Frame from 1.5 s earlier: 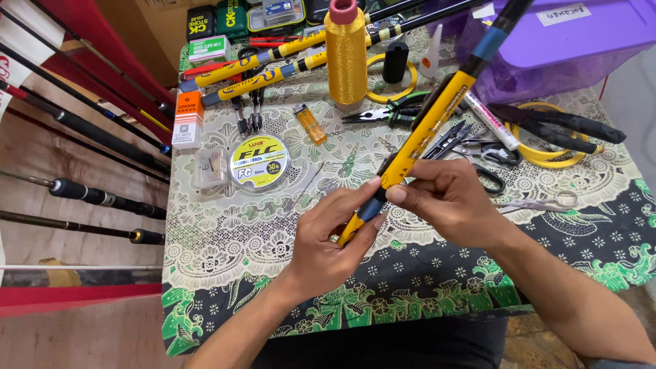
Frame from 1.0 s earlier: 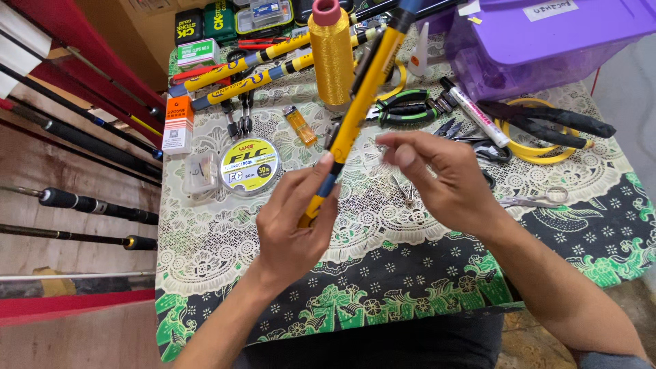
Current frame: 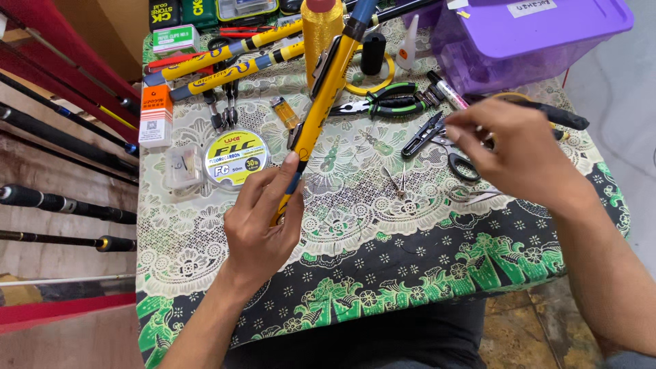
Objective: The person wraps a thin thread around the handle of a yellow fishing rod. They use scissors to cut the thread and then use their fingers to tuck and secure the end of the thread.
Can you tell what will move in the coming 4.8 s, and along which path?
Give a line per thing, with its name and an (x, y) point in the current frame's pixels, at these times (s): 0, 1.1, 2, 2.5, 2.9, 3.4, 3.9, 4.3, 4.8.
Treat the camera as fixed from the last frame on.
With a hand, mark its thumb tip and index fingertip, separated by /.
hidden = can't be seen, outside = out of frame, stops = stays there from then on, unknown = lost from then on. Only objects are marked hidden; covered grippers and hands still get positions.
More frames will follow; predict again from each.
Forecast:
yellow fishing rod with metal reel seat: (325, 97) (330, 104) (329, 106) (328, 109) (329, 110) (328, 111) (332, 110) (336, 112) (340, 113)
black-handled scissors: (458, 156) (458, 156) (458, 156) (458, 156) (458, 156) (458, 156) (455, 150) (461, 158) (397, 246)
left hand: (303, 186)/(291, 158) (306, 187)/(296, 162) (308, 189)/(298, 165) (307, 188)/(297, 165) (309, 190)/(299, 166) stops
right hand: (451, 135)/(444, 125) (468, 139)/(477, 139) (538, 146)/(533, 150) (531, 151)/(537, 160) (523, 156)/(526, 144) (536, 128)/(536, 123) (465, 170)/(462, 137) (474, 180)/(470, 136) (414, 269)/(377, 243)

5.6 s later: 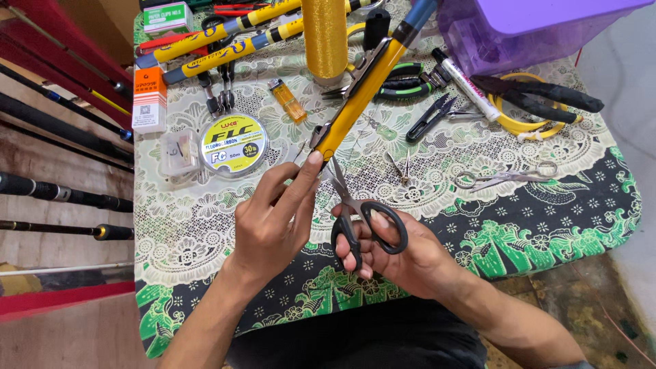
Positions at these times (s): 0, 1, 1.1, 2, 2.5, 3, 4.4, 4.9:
yellow fishing rod with metal reel seat: (357, 103) (357, 102) (358, 103) (362, 107) (404, 75) (406, 69) (356, 102) (349, 100)
black-handled scissors: (356, 208) (444, 156) (444, 160) (421, 164) stops
left hand: (314, 180)/(313, 156) (316, 184)/(315, 158) (318, 184)/(315, 158) (313, 182)/(318, 157) (319, 186)/(331, 162) (321, 190)/(327, 162) (325, 193)/(316, 155) (324, 193)/(312, 154)
right hand: (374, 218)/(336, 214) (451, 189)/(444, 144) (449, 187)/(448, 144) (336, 187)/(355, 166) (335, 163)/(335, 140) (332, 158)/(329, 132) (351, 162)/(361, 180) (376, 150)/(318, 154)

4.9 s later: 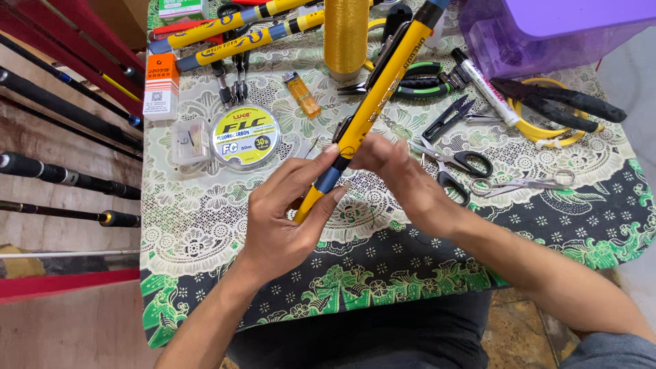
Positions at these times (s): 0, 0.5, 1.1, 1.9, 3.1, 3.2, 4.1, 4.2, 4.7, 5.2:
yellow fishing rod with metal reel seat: (375, 96) (371, 97) (395, 108) (409, 117) (301, 88) (283, 85) (296, 84) (307, 87) (320, 88) (319, 88)
left hand: (342, 190)/(334, 150) (339, 185)/(329, 149) (340, 193)/(341, 164) (336, 206)/(350, 174) (296, 166)/(276, 151) (284, 165)/(265, 148) (293, 160)/(277, 149) (302, 163)/(285, 151) (310, 162)/(291, 149) (315, 167)/(291, 151)
right hand: (403, 149)/(336, 150) (365, 217)/(345, 195) (406, 198)/(361, 215) (343, 213)/(335, 231) (337, 151)/(369, 176) (317, 171)/(345, 186) (264, 309)/(245, 278) (247, 314)/(228, 287) (236, 346)/(220, 311) (326, 249)/(325, 224)

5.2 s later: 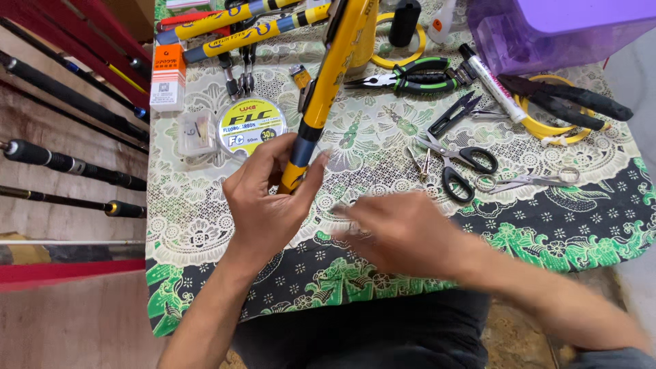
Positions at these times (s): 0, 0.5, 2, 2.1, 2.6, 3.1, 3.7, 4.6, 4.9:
yellow fishing rod with metal reel seat: (331, 78) (364, 80) (397, 73) (395, 77) (402, 87) (406, 97) (409, 96) (417, 92) (408, 95)
silver forceps: (528, 180) (513, 180) (462, 163) (441, 172) (420, 184) (420, 189) (425, 188) (449, 184) (448, 182)
left hand: (325, 157)/(301, 141) (338, 163)/(331, 137) (378, 174)/(376, 170) (374, 175)/(373, 176) (371, 184)/(378, 174) (369, 184)/(375, 176) (373, 189)/(379, 176) (370, 182)/(368, 160) (368, 189)/(367, 167)
right hand: (333, 240)/(333, 215) (505, 182)/(516, 173) (414, 152)/(425, 140) (396, 155)/(405, 147) (388, 153)/(394, 156) (387, 160)/(391, 165) (394, 156)/(398, 161) (405, 152)/(401, 154) (402, 153)/(404, 152)

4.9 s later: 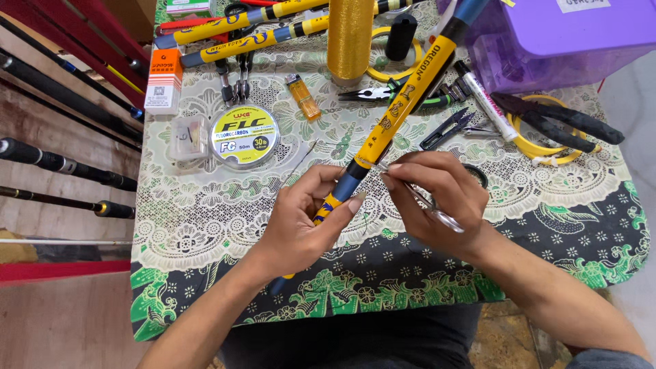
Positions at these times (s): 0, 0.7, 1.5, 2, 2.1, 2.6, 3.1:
silver forceps: (428, 205) (420, 225) (427, 229) (441, 203) (436, 204) (432, 229) (446, 216)
left hand: (354, 204)/(354, 182) (358, 196)/(358, 168) (354, 200)/(356, 174) (355, 203)/(359, 180) (352, 202)/(358, 181) (358, 208)/(355, 182) (359, 193)/(350, 166)
right hand: (388, 171)/(390, 170) (384, 174)/(371, 178) (387, 180)/(376, 184) (404, 164)/(404, 168) (402, 168)/(399, 171) (391, 180)/(382, 185) (412, 172)/(399, 181)

